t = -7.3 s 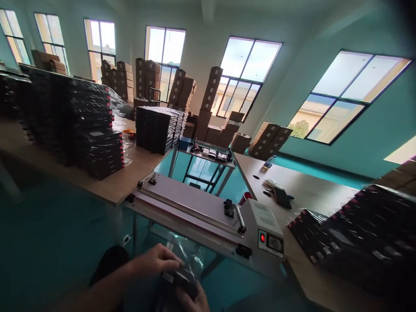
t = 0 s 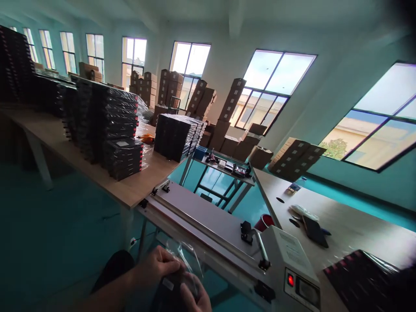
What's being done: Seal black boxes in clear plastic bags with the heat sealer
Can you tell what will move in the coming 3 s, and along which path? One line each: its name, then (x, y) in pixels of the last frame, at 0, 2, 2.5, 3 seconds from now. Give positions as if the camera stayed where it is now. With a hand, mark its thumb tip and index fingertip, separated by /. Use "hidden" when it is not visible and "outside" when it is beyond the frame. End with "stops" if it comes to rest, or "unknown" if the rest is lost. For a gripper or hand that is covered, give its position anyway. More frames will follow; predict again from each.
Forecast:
black box in clear plastic bag: (176, 290) (207, 286) (202, 277) (203, 276)
heat sealer metal press bar: (205, 228) (205, 228) (205, 228) (196, 236)
left hand: (182, 263)/(185, 269) (186, 246)/(185, 263) (181, 265)/(185, 291) (191, 271)/(197, 283)
right hand: (186, 275)/(180, 276) (216, 290)/(219, 286) (212, 266)/(208, 272) (214, 265)/(208, 278)

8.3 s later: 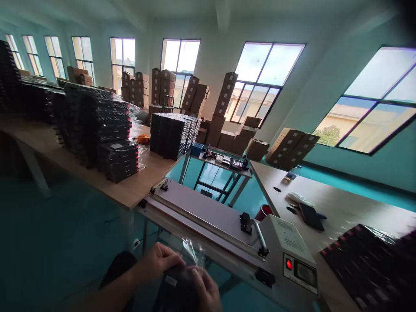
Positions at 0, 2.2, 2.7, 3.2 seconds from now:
black box in clear plastic bag: (177, 290) (185, 294) (203, 290) (219, 286)
left hand: (185, 256)/(184, 270) (192, 251)/(192, 264) unknown

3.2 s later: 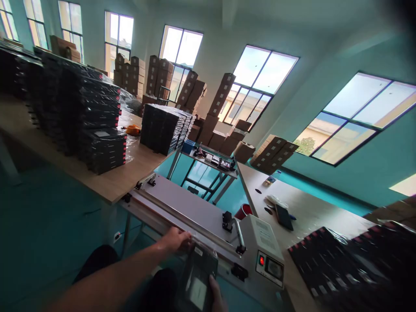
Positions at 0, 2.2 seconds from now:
black box in clear plastic bag: (198, 280) (188, 263)
heat sealer metal press bar: (187, 218) (178, 231)
left hand: (194, 231)/(190, 240) (182, 268)/(185, 271)

